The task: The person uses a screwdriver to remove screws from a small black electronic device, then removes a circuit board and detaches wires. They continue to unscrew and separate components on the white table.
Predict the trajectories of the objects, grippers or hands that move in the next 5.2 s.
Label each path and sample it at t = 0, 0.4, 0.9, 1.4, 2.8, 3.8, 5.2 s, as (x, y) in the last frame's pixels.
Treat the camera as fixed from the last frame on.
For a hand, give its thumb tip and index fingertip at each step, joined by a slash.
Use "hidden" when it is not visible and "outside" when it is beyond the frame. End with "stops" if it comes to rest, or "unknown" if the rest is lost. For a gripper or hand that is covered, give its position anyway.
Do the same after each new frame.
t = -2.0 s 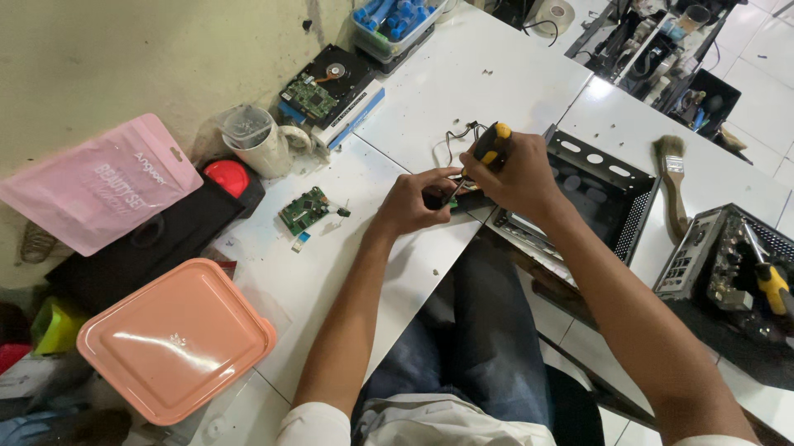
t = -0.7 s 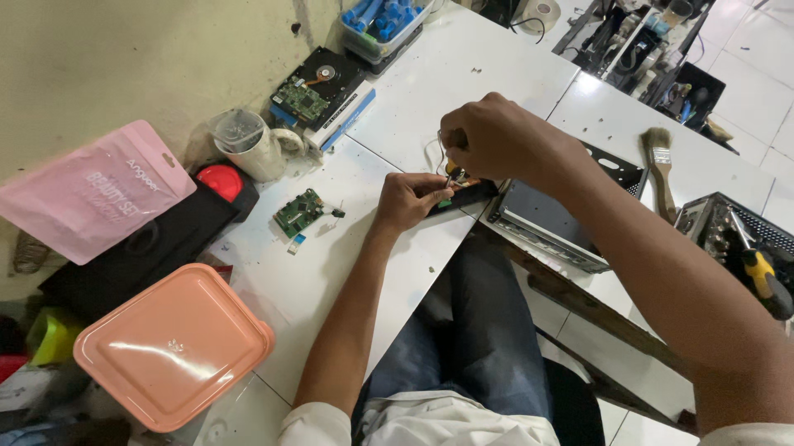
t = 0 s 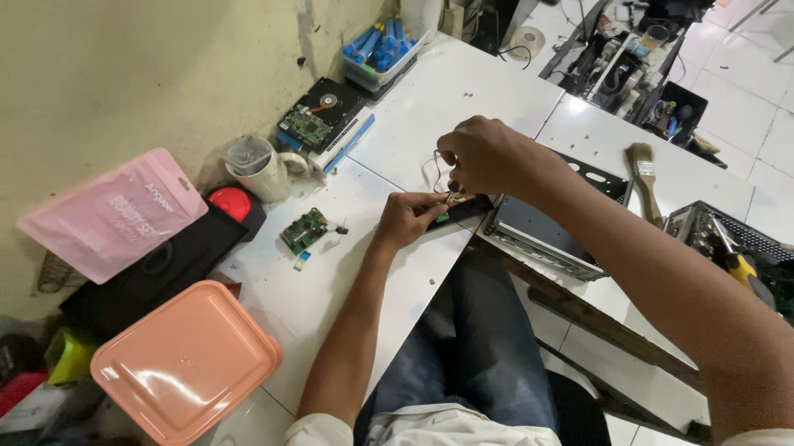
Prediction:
yellow and black screwdriver: (455, 181) (457, 189) (452, 180) (443, 183) (346, 165) (417, 156) (303, 129)
black plastic panel with green circuit board: (462, 211) (463, 208) (454, 214) (457, 209) (428, 205) (436, 205) (339, 184)
small brown circuit board with wires: (464, 198) (464, 198) (464, 198) (464, 198) (464, 198) (464, 198) (327, 164)
left hand: (447, 204)/(449, 197) (448, 209)/(448, 199) (451, 208)/(450, 202) (450, 213)/(443, 205) (408, 175)/(405, 173) (407, 177)/(403, 181) (310, 150)/(323, 170)
right hand: (454, 174)/(453, 162) (445, 167)/(448, 153) (450, 192)/(440, 170) (420, 175)/(435, 144) (415, 212)/(411, 206) (461, 176)/(463, 174) (379, 223)/(369, 206)

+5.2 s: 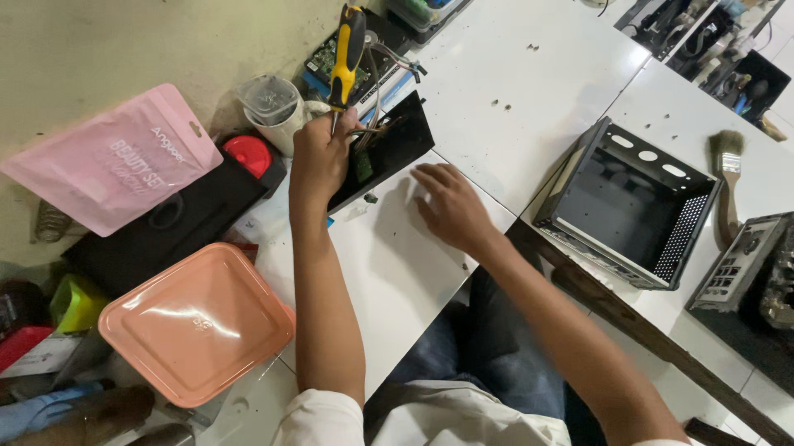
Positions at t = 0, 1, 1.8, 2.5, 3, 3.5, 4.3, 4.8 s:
yellow and black screwdriver: (342, 77) (415, 111) (453, 146) (445, 144) (445, 140) (446, 140) (423, 123) (388, 110)
black plastic panel with green circuit board: (378, 149) (413, 187) (449, 214) (447, 214) (446, 210) (452, 212) (443, 214) (443, 214)
small brown circuit board with wires: (375, 130) (425, 166) (471, 218) (470, 232) (476, 223) (558, 65) (462, 112) (374, 109)
left hand: (350, 104)/(360, 129) (410, 140)/(400, 165) (437, 165)/(429, 179) (433, 164)/(423, 175) (433, 163)/(423, 175) (435, 163)/(423, 174) (412, 151)/(408, 167) (381, 134)/(380, 155)
right hand: (417, 196)/(407, 175) (454, 126)/(451, 121) (515, 160)/(501, 161) (472, 231)/(466, 205) (481, 234)/(481, 229) (578, 80)/(569, 85) (503, 101)/(502, 83) (451, 125)/(442, 110)

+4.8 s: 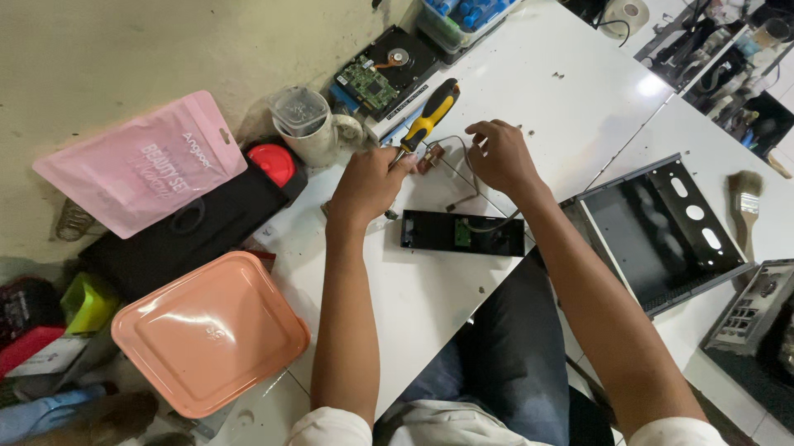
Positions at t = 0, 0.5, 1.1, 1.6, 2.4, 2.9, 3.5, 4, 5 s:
yellow and black screwdriver: (419, 130) (395, 113) (398, 114) (384, 123) (459, 139) (464, 138) (472, 118) (455, 116) (596, 194)
small brown circuit board with wires: (431, 159) (431, 159) (431, 159) (431, 159) (519, 158) (531, 167) (610, 106) (557, 139) (557, 139)
left hand: (410, 154)/(407, 173) (393, 132)/(386, 167) (398, 138)/(390, 167) (378, 147)/(376, 167) (446, 169)/(439, 165) (448, 166)/(443, 160) (449, 150)/(458, 151) (470, 161)/(458, 149) (472, 251)/(470, 222)
right hand: (475, 147)/(467, 131) (395, 201)/(386, 191) (420, 163)/(418, 163) (391, 167)/(390, 162) (497, 152)/(498, 135) (512, 170)/(509, 156) (613, 89)/(615, 83) (561, 115)/(557, 88) (580, 194)/(626, 163)

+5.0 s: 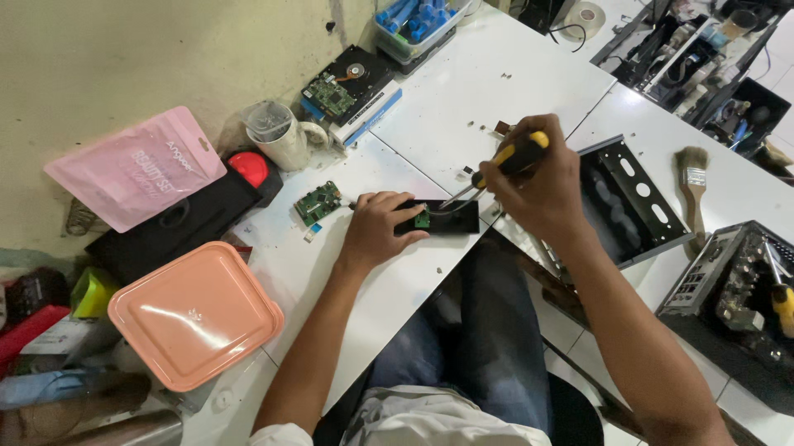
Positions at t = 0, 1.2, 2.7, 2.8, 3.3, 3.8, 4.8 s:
yellow and black screwdriver: (499, 161) (468, 175) (443, 185) (437, 184) (449, 189) (442, 191) (440, 201)
right hand: (486, 162)/(518, 131) (463, 177)/(487, 140) (436, 204)/(451, 179) (424, 198)/(438, 175) (442, 181)/(448, 177) (436, 181)/(450, 172) (443, 200)/(447, 187)

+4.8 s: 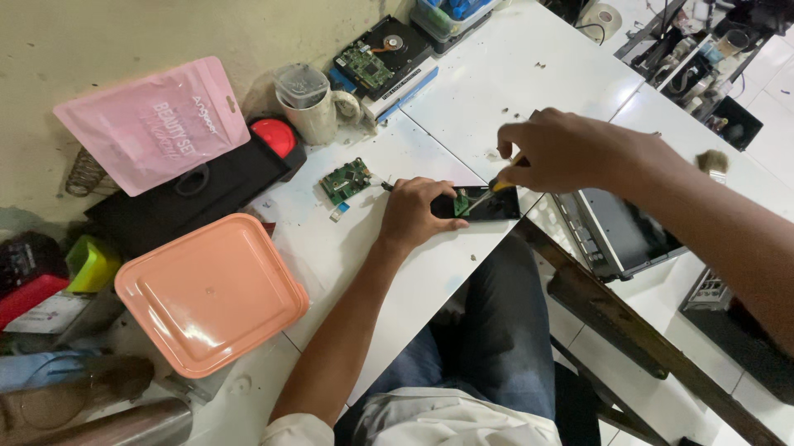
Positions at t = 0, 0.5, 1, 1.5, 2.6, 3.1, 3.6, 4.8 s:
yellow and black screwdriver: (504, 181) (531, 146) (520, 194) (474, 204) (502, 194) (545, 184) (540, 172) (537, 170)
black plastic panel with green circuit board: (468, 202) (468, 202) (467, 203) (452, 201) (467, 203) stops
left hand: (463, 226)/(454, 196) (466, 226)/(453, 197) (467, 226)/(456, 188) (465, 220)/(448, 188) (466, 224)/(466, 199) (466, 222)/(464, 208) stops
right hand: (509, 180)/(511, 167) (547, 150)/(542, 139) (499, 211)/(512, 199) (458, 212)/(480, 208) (488, 208)/(500, 208) (540, 162)/(550, 170) (537, 144)/(545, 162) (530, 151)/(547, 151)

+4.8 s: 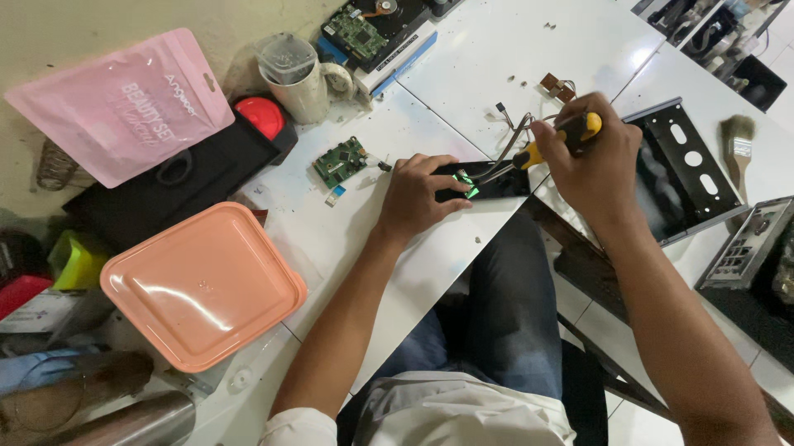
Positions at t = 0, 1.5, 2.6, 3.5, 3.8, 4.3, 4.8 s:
yellow and black screwdriver: (546, 146) (520, 147) (498, 134) (497, 185) (492, 182) (489, 184) (489, 165)
right hand: (538, 125)/(557, 125) (524, 155)/(529, 134) (493, 142)/(487, 106) (478, 188)/(481, 179) (475, 186)/(474, 175) (475, 185)/(479, 179) (468, 177)/(479, 170)

